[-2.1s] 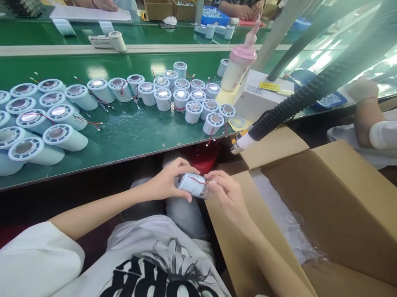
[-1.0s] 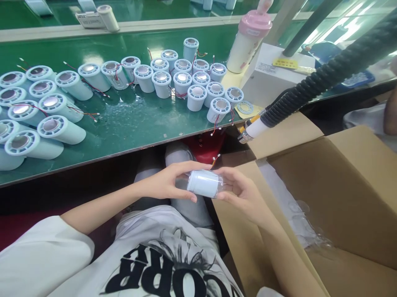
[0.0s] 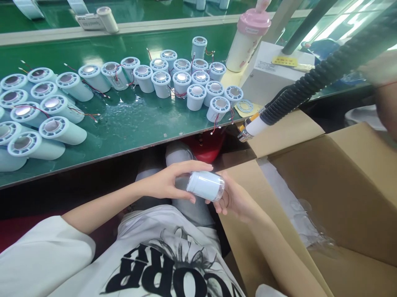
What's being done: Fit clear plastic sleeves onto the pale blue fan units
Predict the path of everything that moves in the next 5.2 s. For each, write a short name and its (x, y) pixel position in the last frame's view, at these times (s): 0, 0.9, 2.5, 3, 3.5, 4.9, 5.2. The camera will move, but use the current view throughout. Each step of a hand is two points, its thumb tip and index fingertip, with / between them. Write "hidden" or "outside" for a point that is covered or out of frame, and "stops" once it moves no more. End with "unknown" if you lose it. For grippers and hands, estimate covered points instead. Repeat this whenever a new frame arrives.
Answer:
pale blue fan unit: (205, 186) (207, 185) (163, 39) stops
pale blue fan unit: (144, 78) (144, 78) (144, 78) (133, 92) (160, 151) (203, 181) (204, 184)
clear plastic sleeve: (208, 186) (208, 185) (164, 41) stops
left hand: (194, 204)/(213, 169) (198, 199)/(214, 165) (157, 47)/(156, 42) (141, 93)/(138, 91) (164, 135)/(163, 142) (200, 198)/(212, 166) (196, 203)/(213, 168)
right hand: (216, 167)/(206, 188) (215, 197)/(210, 173) unknown

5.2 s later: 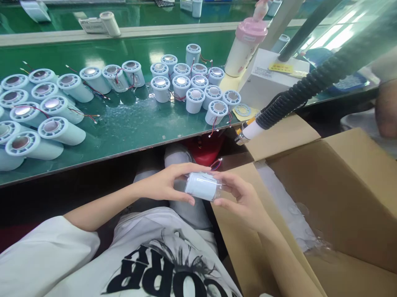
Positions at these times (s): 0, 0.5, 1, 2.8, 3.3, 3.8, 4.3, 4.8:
pale blue fan unit: (201, 186) (203, 189) (204, 189) hidden (167, 30) stops
pale blue fan unit: (161, 89) (161, 89) (161, 89) hidden (156, 90) (147, 107) (185, 180) (191, 182)
clear plastic sleeve: (205, 187) (207, 190) (208, 191) hidden (167, 33) stops
clear plastic sleeve: hidden hidden hidden hidden hidden (282, 186) (214, 177) (209, 176)
right hand: (213, 201)/(214, 179) (218, 188)/(214, 179) (221, 175)/(210, 186) (308, 182)/(305, 181) unknown

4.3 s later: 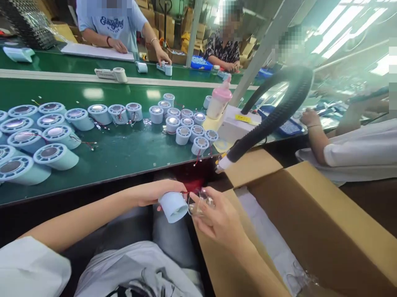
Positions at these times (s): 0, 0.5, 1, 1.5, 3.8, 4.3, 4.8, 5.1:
pale blue fan unit: (174, 206) (179, 208) (188, 208) (189, 208) hidden hidden (180, 201) (170, 211)
clear plastic sleeve: (200, 203) (196, 203) (195, 211) (193, 209) hidden hidden hidden hidden
clear plastic sleeve: hidden hidden hidden hidden hidden (311, 261) (235, 217) (192, 194)
left hand: (187, 188)/(186, 200) (186, 206)/(189, 206) (186, 228)/(197, 196) (185, 225)/(197, 191) unknown
right hand: (200, 215)/(191, 194) (194, 214)/(193, 215) (203, 199)/(207, 213) (196, 227)/(198, 204) (331, 264)/(334, 265) (307, 256)/(311, 254) (244, 220)/(238, 207) (197, 205)/(185, 192)

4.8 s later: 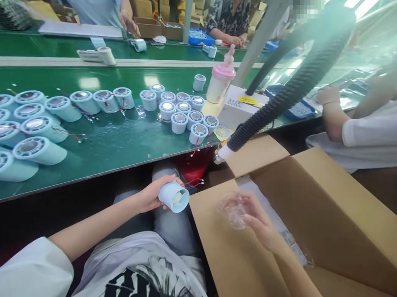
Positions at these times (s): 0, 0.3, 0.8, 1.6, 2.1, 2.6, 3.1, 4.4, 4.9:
pale blue fan unit: (174, 196) (158, 207) (167, 197) (170, 203) (170, 207) (172, 208) (170, 203) hidden (156, 80)
clear plastic sleeve: (235, 211) (184, 187) (176, 201) (175, 203) (175, 208) (176, 208) (173, 203) hidden (156, 82)
left hand: (179, 176)/(184, 187) (176, 195)/(178, 198) (173, 215)/(184, 185) (168, 222)/(184, 184) (167, 229)/(184, 189) (166, 228)/(184, 190) (168, 219)/(181, 187) unknown
right hand: (244, 214)/(238, 200) (194, 198)/(181, 185) (188, 192)/(188, 202) (184, 219)/(187, 193) (187, 210)/(188, 195) (192, 190)/(183, 210) (191, 203)/(190, 188) unknown

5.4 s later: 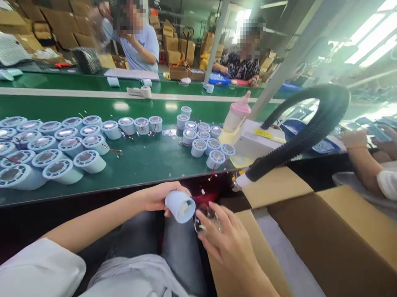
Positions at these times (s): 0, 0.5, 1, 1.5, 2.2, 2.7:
pale blue fan unit: (178, 161) (183, 221) (194, 219) (197, 220) (200, 228) (200, 231)
clear plastic sleeve: (207, 220) (210, 214) (202, 225) (201, 222) (203, 228) (202, 231)
right hand: (210, 231)/(200, 213) (207, 222)/(199, 206) (208, 218)/(207, 230) (206, 239)/(205, 218) (211, 239)/(210, 219) (215, 220)/(209, 225)

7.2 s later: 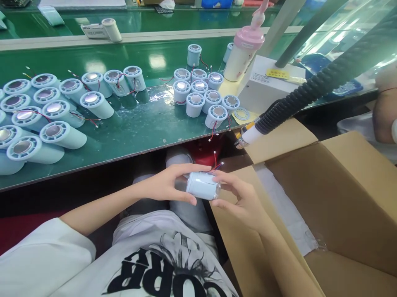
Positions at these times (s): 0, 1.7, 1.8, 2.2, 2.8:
pale blue fan unit: (181, 92) (181, 92) (181, 92) (176, 90) (179, 180)
clear plastic sleeve: hidden (218, 156) (217, 157) (231, 170) (208, 164)
right hand: (212, 200)/(212, 180) (222, 159)/(225, 158) (223, 160)/(225, 158) (239, 175)/(235, 177) (207, 178)/(197, 160)

